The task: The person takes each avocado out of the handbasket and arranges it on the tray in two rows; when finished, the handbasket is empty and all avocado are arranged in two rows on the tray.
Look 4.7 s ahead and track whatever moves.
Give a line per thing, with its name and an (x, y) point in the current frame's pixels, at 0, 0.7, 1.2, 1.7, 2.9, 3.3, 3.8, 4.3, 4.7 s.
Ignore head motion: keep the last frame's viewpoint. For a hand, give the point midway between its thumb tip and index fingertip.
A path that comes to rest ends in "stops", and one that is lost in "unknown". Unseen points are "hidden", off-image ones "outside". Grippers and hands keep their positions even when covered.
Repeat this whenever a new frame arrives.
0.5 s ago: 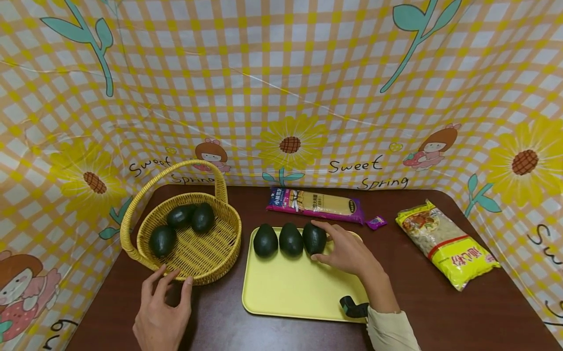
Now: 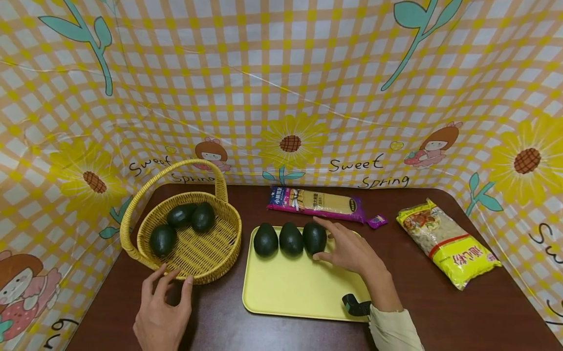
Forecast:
right hand: (328, 236) (318, 226) (284, 227) (256, 227) (227, 225) (225, 218) (220, 216) (215, 215) (214, 216)

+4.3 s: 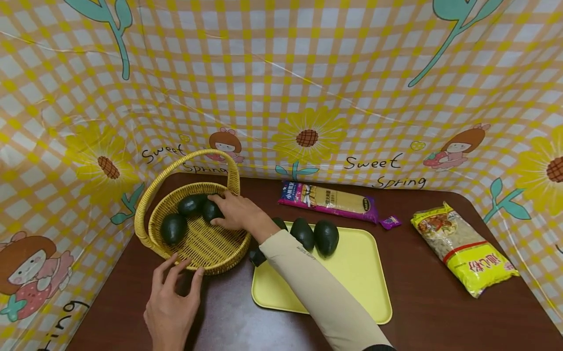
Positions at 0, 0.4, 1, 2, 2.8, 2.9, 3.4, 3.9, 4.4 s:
dark green avocado: (211, 211) (211, 212) (214, 215) (219, 216) (212, 214) (211, 214) (213, 215) (219, 216) (225, 219)
right hand: (226, 208) (225, 209) (226, 214) (232, 214) (223, 213) (223, 212) (224, 214) (229, 216) (235, 218)

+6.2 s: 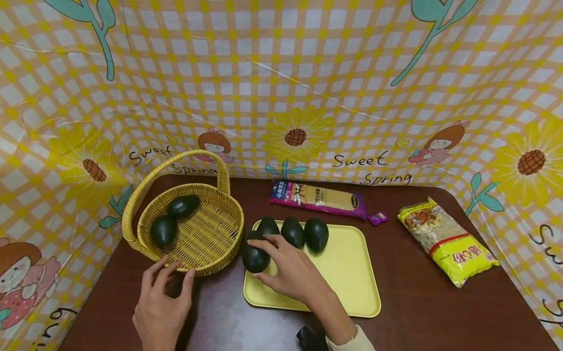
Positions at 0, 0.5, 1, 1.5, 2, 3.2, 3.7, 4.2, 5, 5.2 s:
dark green avocado: (256, 253) (260, 265) (259, 272) (259, 269) (253, 272) stops
right hand: (266, 257) (271, 268) (270, 275) (270, 273) (267, 264) (207, 234) (190, 228) (179, 226) (176, 231) (176, 234)

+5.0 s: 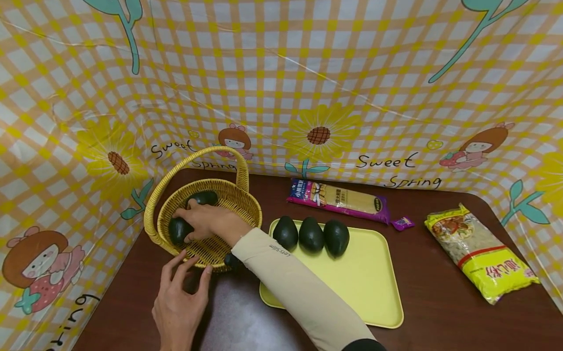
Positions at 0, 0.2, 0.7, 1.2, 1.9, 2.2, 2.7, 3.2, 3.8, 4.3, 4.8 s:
dark green avocado: (180, 230) (180, 231) (180, 234) (182, 232) (188, 230) (196, 228) (210, 228) (221, 228) (239, 231) (266, 236) (286, 244)
right hand: (195, 227) (194, 230) (193, 234) (195, 234) (200, 231) (208, 229) (222, 229) (233, 231) (251, 235) (277, 240) (297, 248)

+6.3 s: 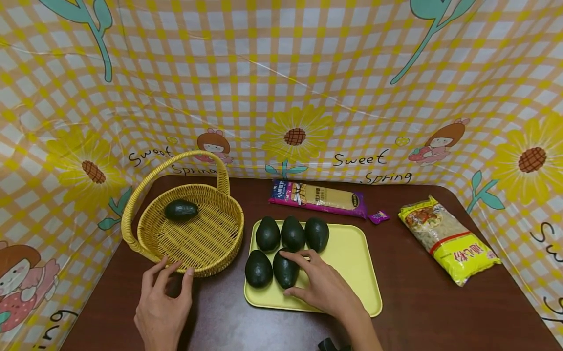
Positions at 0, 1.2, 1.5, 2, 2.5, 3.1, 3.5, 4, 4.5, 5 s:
right hand: (296, 270) (283, 244) (269, 235) (252, 226) (237, 220) (228, 212) (221, 209) (211, 209) (202, 209) (194, 214)

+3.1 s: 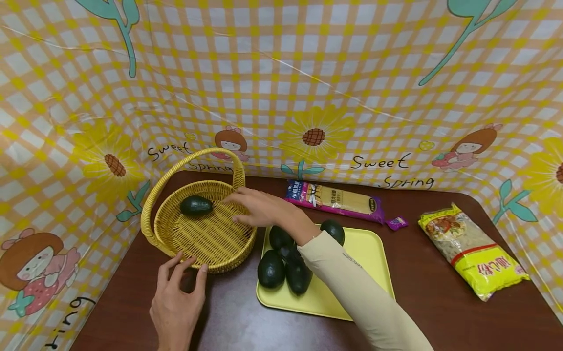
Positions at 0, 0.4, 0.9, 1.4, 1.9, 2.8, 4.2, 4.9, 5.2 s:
dark green avocado: (196, 206) (196, 206) (196, 206) (196, 205) (195, 208) (195, 211) (196, 212) (204, 210) (210, 208)
right hand: (243, 211) (236, 207) (225, 206) (216, 206) (209, 211) (207, 211) (208, 214) (217, 211) (220, 211)

